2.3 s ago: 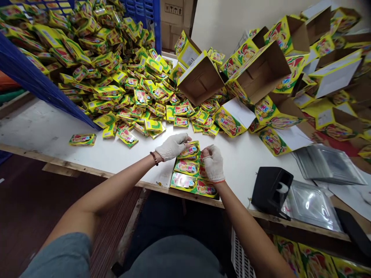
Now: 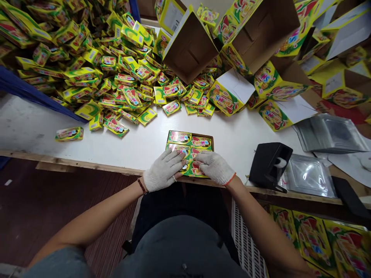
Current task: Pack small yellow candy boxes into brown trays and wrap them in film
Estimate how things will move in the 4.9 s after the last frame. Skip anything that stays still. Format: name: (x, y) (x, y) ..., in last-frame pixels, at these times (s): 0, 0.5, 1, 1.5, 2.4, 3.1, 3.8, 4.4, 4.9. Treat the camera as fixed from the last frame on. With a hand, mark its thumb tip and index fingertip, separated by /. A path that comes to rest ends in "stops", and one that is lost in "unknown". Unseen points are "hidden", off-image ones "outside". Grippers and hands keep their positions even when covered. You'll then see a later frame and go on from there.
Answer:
yellow cardboard tray with brown interior: (190, 154) (187, 158) (188, 157) (189, 155) (186, 156) (188, 156) (185, 151) (186, 148) (187, 146)
small yellow candy box: hidden (133, 98) (205, 146) (196, 152) (199, 154) (199, 154) hidden hidden hidden
small yellow candy box: (147, 117) (147, 117) (147, 117) (147, 117) (157, 115) (201, 140) stops
left hand: (180, 175)/(187, 164) (147, 111)/(147, 103) (195, 145)/(197, 143) (187, 159)/(187, 160) (164, 118)/(161, 115) (191, 139)/(194, 128) (201, 152)/(203, 136) (200, 153)/(201, 145) (199, 152)/(199, 144)
right hand: (195, 163)/(195, 168) (194, 162)/(192, 156) unknown

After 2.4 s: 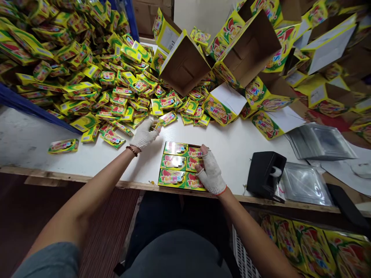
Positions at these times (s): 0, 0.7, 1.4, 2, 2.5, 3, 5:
yellow cardboard tray with brown interior: (184, 167) (186, 167) (183, 162) (183, 158) (184, 157) (189, 164) (184, 166)
small yellow candy box: (155, 126) (198, 150) stops
clear plastic film sheet: hidden hidden hidden hidden (314, 173) (245, 149) (188, 162)
left hand: (162, 129)/(159, 125) (188, 150)/(191, 138) (198, 163)/(200, 147) (197, 164)/(198, 155) (196, 163)/(197, 154) (201, 155)/(200, 138) (178, 144)/(182, 146)
right hand: (195, 164)/(200, 145) (206, 144)/(201, 146) (221, 141)/(221, 133) unknown

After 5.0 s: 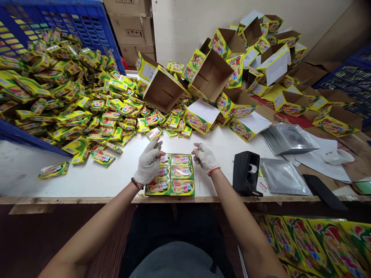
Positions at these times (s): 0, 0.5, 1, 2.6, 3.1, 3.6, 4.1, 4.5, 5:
yellow cardboard tray with brown interior: (170, 175) (170, 175) (170, 175) (172, 169) (172, 169) (172, 173) (173, 171) (172, 172) (173, 161)
clear plastic film sheet: (173, 171) (171, 174) (170, 174) (172, 167) (172, 167) (172, 171) (172, 170) (172, 172) (173, 160)
left hand: (160, 156)/(164, 157) (165, 157)/(168, 150) (179, 159)/(181, 149) (195, 180)/(195, 159) (195, 179)/(196, 159) (196, 184)/(196, 161) (192, 172)/(196, 162) (183, 174)/(186, 161) (171, 175)/(174, 168)
right hand: (193, 149)/(194, 143) (187, 162)/(187, 153) (190, 165)/(191, 155) unknown

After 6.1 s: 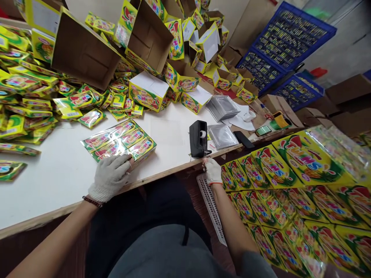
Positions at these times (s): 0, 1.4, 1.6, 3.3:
yellow cardboard tray with brown interior: (119, 145) (122, 149) (125, 149) (127, 150)
clear plastic film sheet: (119, 143) (122, 147) (125, 146) (127, 147)
left hand: (126, 168)/(133, 163) (137, 161)/(136, 159) (113, 146)/(110, 141) (124, 175)/(133, 171)

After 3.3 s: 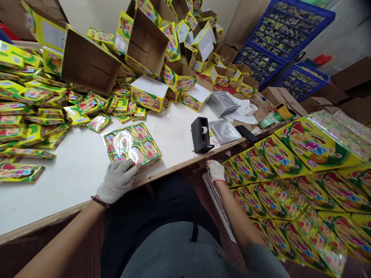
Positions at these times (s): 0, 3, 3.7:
left hand: (131, 172)/(139, 167) (135, 164)/(130, 160) (144, 172)/(138, 169)

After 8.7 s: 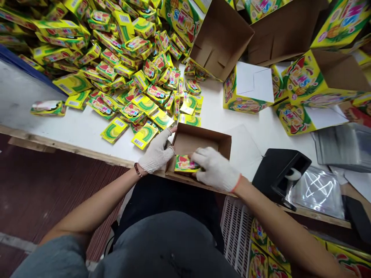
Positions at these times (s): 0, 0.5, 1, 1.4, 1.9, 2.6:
small yellow candy box: (187, 164) (177, 166) (172, 166) stops
small yellow candy box: (145, 135) (146, 136) (181, 145) (184, 147) (179, 151) (179, 151)
small yellow candy box: (132, 113) (132, 113) (132, 113) (134, 115) (152, 124) (177, 136)
left hand: (173, 147)/(177, 128) (149, 144)/(143, 133) (173, 154)/(173, 149) (143, 122)/(137, 111) unknown
right hand: (195, 173)/(191, 164) (186, 173)/(177, 164) (184, 148)/(178, 145) (190, 144)/(186, 145) (180, 140)/(177, 145) (184, 137)/(182, 133)

